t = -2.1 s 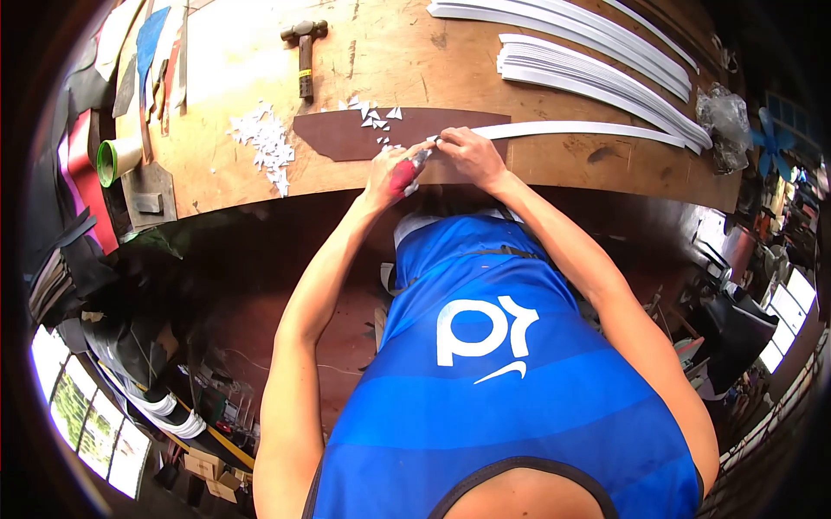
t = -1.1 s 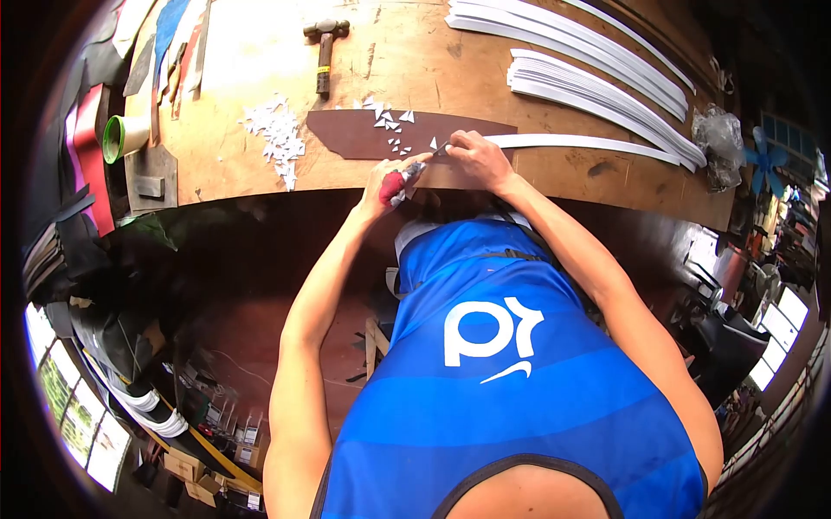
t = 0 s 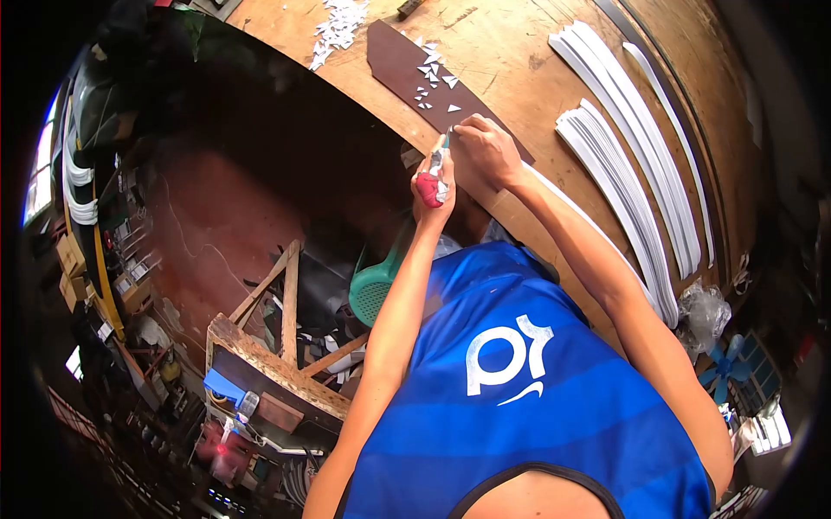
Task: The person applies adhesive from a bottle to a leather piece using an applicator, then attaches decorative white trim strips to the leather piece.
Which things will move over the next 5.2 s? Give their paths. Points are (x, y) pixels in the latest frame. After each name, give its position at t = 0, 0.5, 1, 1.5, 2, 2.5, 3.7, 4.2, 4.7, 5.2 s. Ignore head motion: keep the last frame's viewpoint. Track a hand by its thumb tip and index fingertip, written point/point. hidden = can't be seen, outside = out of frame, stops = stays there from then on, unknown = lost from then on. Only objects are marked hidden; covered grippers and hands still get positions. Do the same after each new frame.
red-handled utility knife: (432, 174) (439, 175) (444, 175) (431, 178) (407, 138) (469, 138) (547, 29) (578, 28) (577, 23) (459, 96)
long white strip: (580, 213) (579, 210) (575, 206) (579, 218) (573, 217) (583, 217) (668, 204) (667, 178) hidden hidden
small metal cutting template: (456, 130) (457, 129) (456, 128) (455, 128) (448, 131) (568, 223) hidden hidden (656, 240) (595, 197)
left hand: (447, 157)/(444, 146) (450, 156)/(447, 143) (453, 149)/(450, 135) (450, 162)/(448, 145) (424, 134)/(431, 120) (456, 134)/(482, 122) (545, 37)/(543, 26) (576, 34)/(571, 26) (576, 29)/(571, 18) (483, 101)/(483, 94)
right hand: (464, 140)/(458, 131) (465, 141)/(457, 131) (464, 141)/(458, 134) (463, 140)/(457, 133) (459, 138)/(457, 132) (585, 217)/(583, 207) (690, 281)/(687, 282) (686, 268)/(681, 271) (657, 228)/(656, 229) (567, 146)/(578, 143)

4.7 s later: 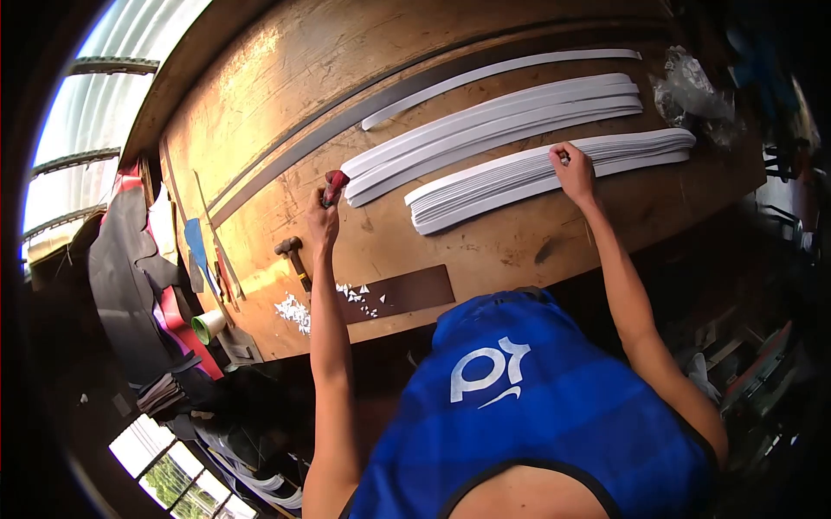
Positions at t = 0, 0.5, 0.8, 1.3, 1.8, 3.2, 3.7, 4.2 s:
red-handled utility knife: (334, 188) (371, 298) (382, 333) (381, 333) (378, 339) (390, 339) (403, 341) (375, 350)
long white strip: hidden hidden (511, 248) (501, 265) (490, 270) (478, 272) stops
small metal cutting template: (565, 158) (481, 234) (429, 279) (428, 296) (421, 301) (406, 300) (393, 306) (399, 302)
left hand: (338, 193)/(329, 190) (379, 285)/(376, 280) (395, 323)/(393, 314) (390, 322)/(385, 312) (382, 323)/(378, 313) (391, 334)/(381, 319) (396, 333)/(387, 319) (377, 337)/(376, 325)
right hand: (551, 153)/(553, 153) (437, 232)/(435, 224) (429, 289)/(424, 280) (428, 304)/(422, 295) (420, 307)/(416, 300) (407, 306)/(398, 299) (406, 306)/(391, 300) (409, 301)/(401, 299)

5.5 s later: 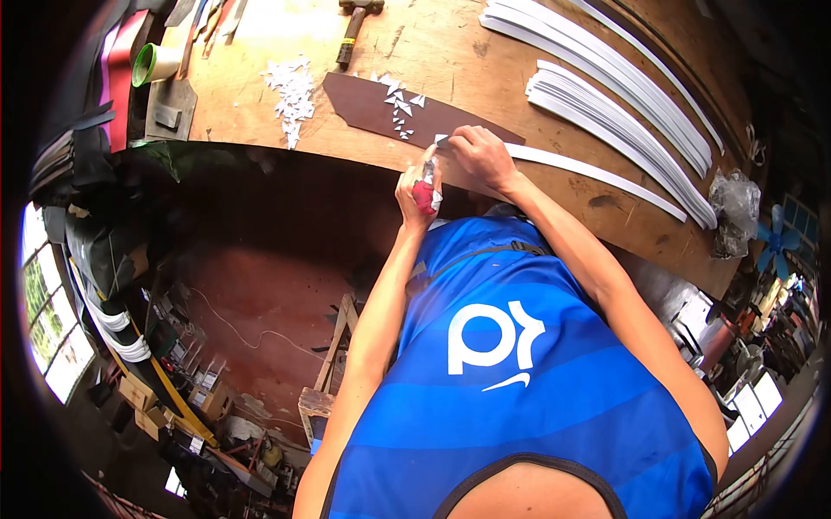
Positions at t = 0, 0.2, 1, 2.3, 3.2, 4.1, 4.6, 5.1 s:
red-handled utility knife: (426, 186) (426, 186) (422, 191) (418, 187) (431, 189) (428, 193) (398, 173) (398, 162)

